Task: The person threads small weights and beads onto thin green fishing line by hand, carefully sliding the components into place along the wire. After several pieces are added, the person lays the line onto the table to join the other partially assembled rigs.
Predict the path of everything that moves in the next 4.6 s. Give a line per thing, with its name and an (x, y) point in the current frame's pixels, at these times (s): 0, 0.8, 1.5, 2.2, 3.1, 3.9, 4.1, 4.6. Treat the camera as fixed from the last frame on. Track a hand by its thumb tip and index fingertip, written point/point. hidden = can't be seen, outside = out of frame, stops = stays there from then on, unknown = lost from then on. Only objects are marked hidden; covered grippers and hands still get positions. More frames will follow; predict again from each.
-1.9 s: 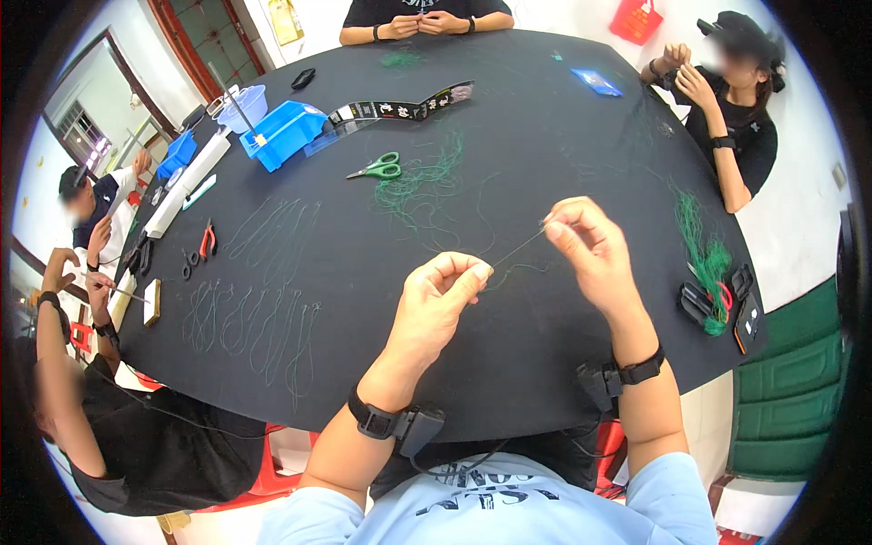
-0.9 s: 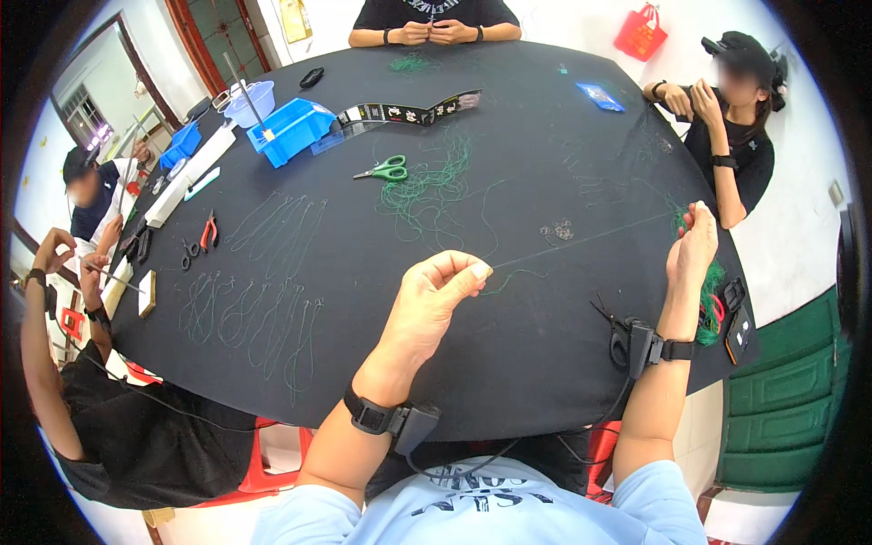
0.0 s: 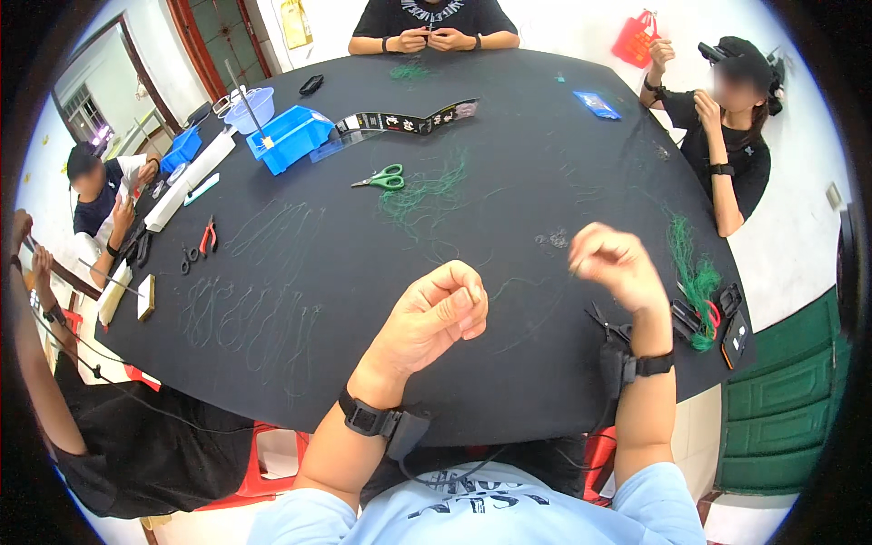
green fishing line rig: (515, 289) (503, 298) (468, 286) (314, 249) (329, 243) stops
left hand: (462, 292)/(471, 299) (485, 295)/(497, 280) (466, 294)/(471, 264) (347, 313)/(332, 289) (344, 319)/(328, 305) (356, 327)/(335, 301) (375, 321)/(360, 291) (469, 272)/(462, 252)
right hand: (576, 270)/(579, 265) (504, 305)/(508, 296) (497, 250)/(502, 245) (347, 193)/(351, 189) (352, 195)/(357, 193) (337, 184)/(346, 187) (378, 166)/(382, 167) (588, 208)/(590, 203)

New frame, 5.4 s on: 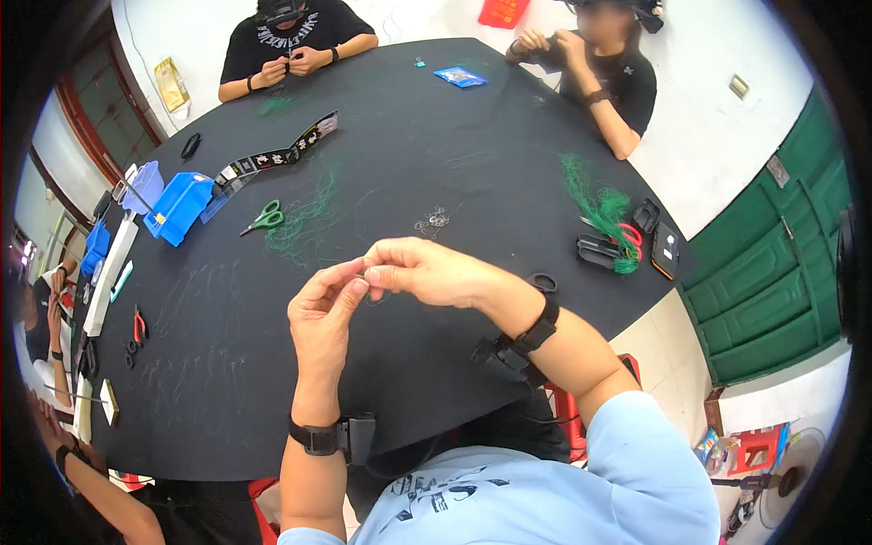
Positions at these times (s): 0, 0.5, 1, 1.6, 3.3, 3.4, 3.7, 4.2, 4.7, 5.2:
green fishing line rig: (368, 289) (346, 317) (364, 347) (386, 296) (382, 307) (382, 307) (388, 306) (393, 314) (388, 310) (388, 302)
small metal ring: hidden hidden (435, 231) (383, 270) (371, 276) (371, 277) (378, 272) (381, 284) (370, 278) (377, 276)
left hand: (365, 283)/(362, 261) (279, 273)/(290, 265) (309, 268)/(319, 261) (364, 278)/(374, 273) (357, 276)/(368, 271) (358, 276)/(369, 271) (363, 277)/(375, 269) (376, 287)/(378, 286) (369, 282)/(373, 281) (371, 282)/(373, 279)
right hand: (368, 273)/(367, 283) (407, 351)/(396, 343) (438, 231)/(447, 228) (385, 262)/(386, 266) (380, 277)/(383, 269) (380, 277)/(382, 269) (387, 274)/(389, 264) (386, 282)/(389, 274) (379, 280)/(380, 273) (381, 270)/(382, 271)

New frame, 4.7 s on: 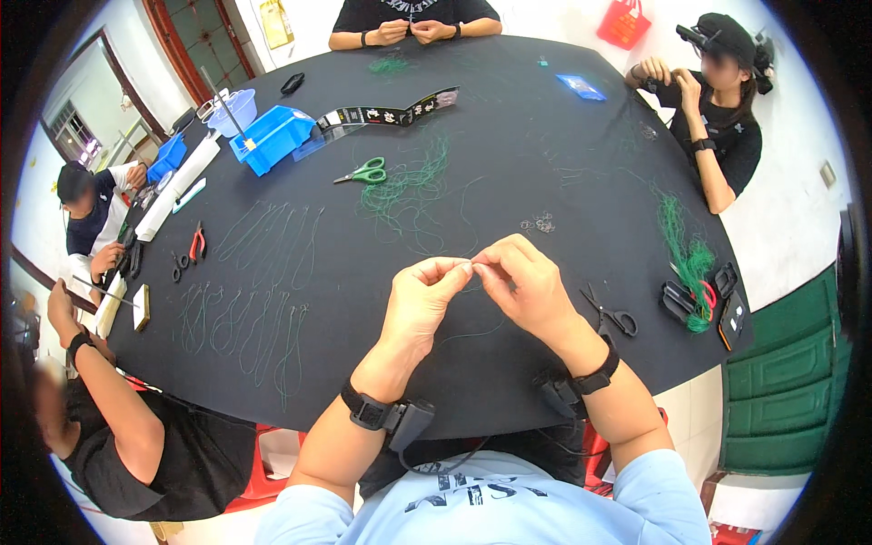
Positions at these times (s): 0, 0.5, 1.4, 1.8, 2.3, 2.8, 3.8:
green fishing line rig: (480, 300) (481, 291) (512, 275) (516, 269) (508, 285) (503, 291) (489, 284)
small metal ring: (471, 263) (478, 263) (493, 278) (484, 275) (491, 282) (493, 283) (486, 271)
left hand: (468, 266)/(471, 266) (471, 267)/(472, 265) (486, 281)/(487, 279) (476, 273)/(476, 273) (484, 283)/(484, 280) (486, 288)/(485, 283) (476, 274)/(475, 271)
right hand: (481, 268)/(485, 261) (485, 258)/(484, 259) (556, 206)/(537, 210) (561, 198)/(548, 195) (538, 242)/(539, 236) (534, 262)/(531, 250) (501, 271)/(497, 270)

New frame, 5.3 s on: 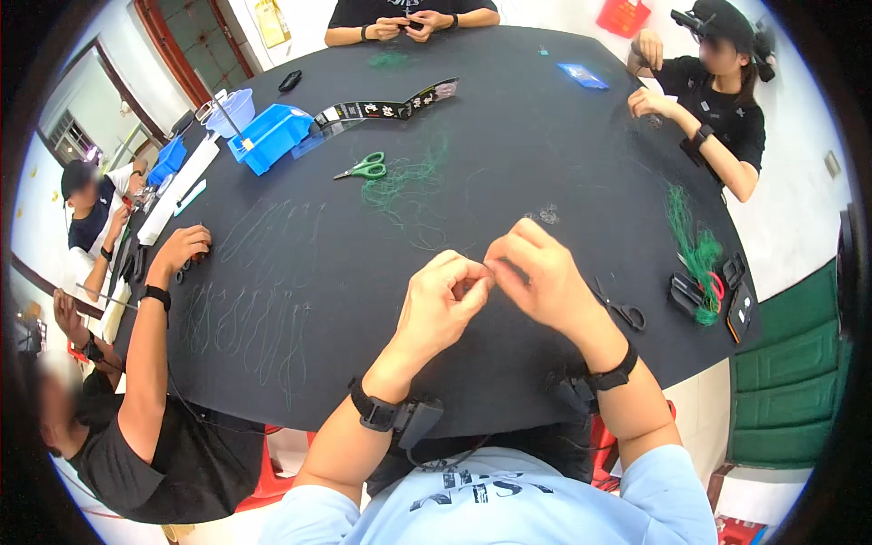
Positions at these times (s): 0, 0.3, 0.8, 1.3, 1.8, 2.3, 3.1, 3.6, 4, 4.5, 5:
green fishing line rig: (488, 278) (483, 274) (495, 275) (485, 276) (467, 271) (463, 269) (467, 265) (460, 266) (475, 264) (550, 213) (559, 213)
left hand: (482, 277)/(478, 275) (474, 262)/(476, 261) (490, 281)/(487, 278) (475, 272)/(473, 272) (458, 264)/(459, 264) (455, 262)/(453, 260) (456, 259)/(452, 261) (454, 249)/(452, 254) (467, 255)/(465, 255) (462, 253)/(464, 254) (443, 244)/(454, 242)
right hand: (495, 269)/(501, 261) (489, 268)/(493, 267) (501, 255)/(506, 251) (490, 258)/(492, 254) (476, 267)/(475, 259) (474, 269)/(473, 262) (468, 262)/(469, 262) (465, 271)/(453, 273) (484, 251)/(482, 250) (658, 175)/(649, 172) (678, 183)/(670, 183)

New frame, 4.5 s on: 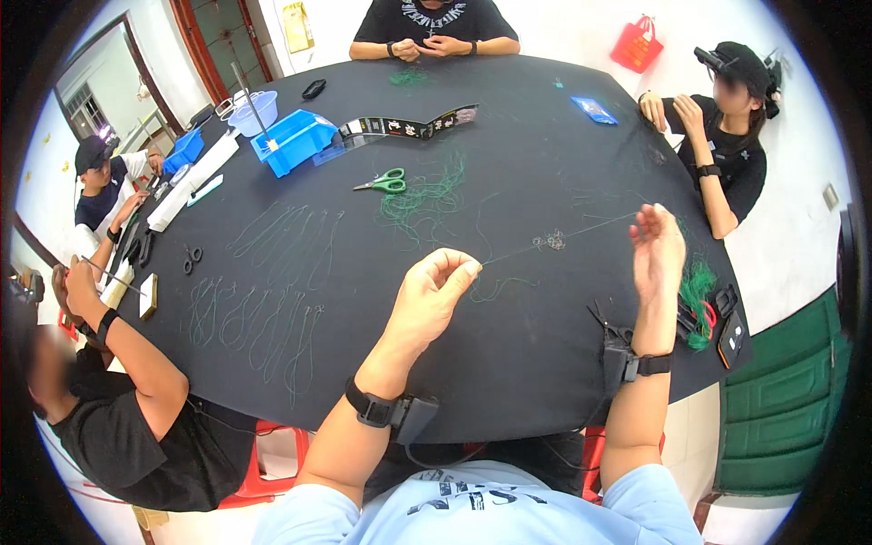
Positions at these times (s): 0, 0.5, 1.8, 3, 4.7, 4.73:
green fishing line rig: (559, 237) (566, 238) (494, 294) (344, 256) stops
left hand: (477, 267)/(477, 269) (463, 257)/(472, 256) (493, 284)/(488, 268) (373, 325)/(354, 293) (474, 275)/(475, 268) (474, 273)/(475, 266)
right hand: (658, 207)/(651, 204) (677, 215)/(670, 215) (502, 284)/(496, 288) (365, 212)/(370, 210) (579, 217)/(581, 212) (571, 217)/(572, 214)

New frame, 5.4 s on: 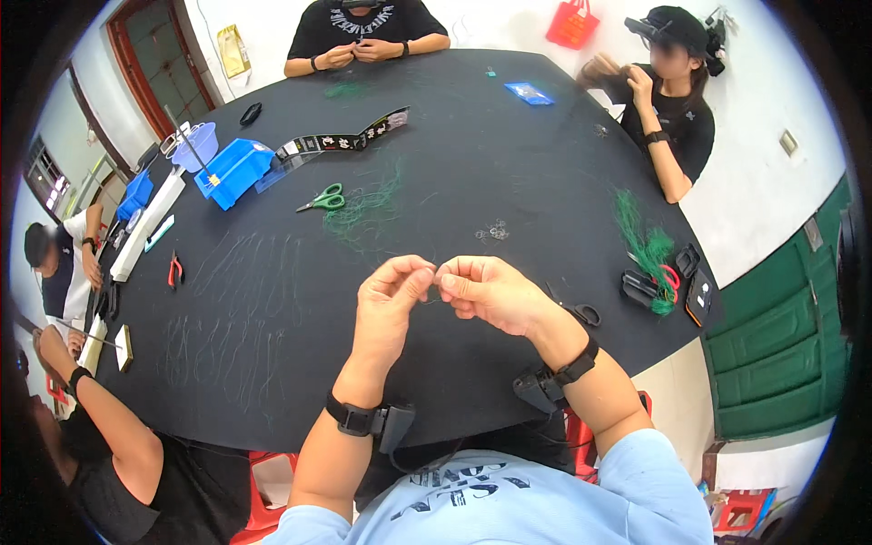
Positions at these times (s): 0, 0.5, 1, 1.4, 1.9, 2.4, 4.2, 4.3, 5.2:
green fishing line rig: (436, 283) (425, 306) (434, 308) (440, 300) (454, 302) (438, 297) (440, 304) (440, 304) (475, 278)
small metal ring: hidden hidden (476, 248) (445, 275) (442, 284) (431, 281) (437, 275) (437, 274) (456, 289)
left hand: (421, 272)/(425, 266) (315, 243)/(322, 233) (413, 267)/(418, 260) (438, 285)/(441, 271) (433, 285)/(428, 269) (421, 274)/(417, 267) (433, 279)/(434, 276) (433, 279)/(434, 276) (450, 296)/(450, 293)
right hand: (448, 273)/(437, 285) (518, 251)/(523, 246) (475, 251)/(482, 254) (448, 275)/(448, 294) (450, 279)/(443, 272) (443, 286)/(445, 276) (450, 265)/(440, 270) (450, 265)/(440, 270) (510, 209)/(489, 214)

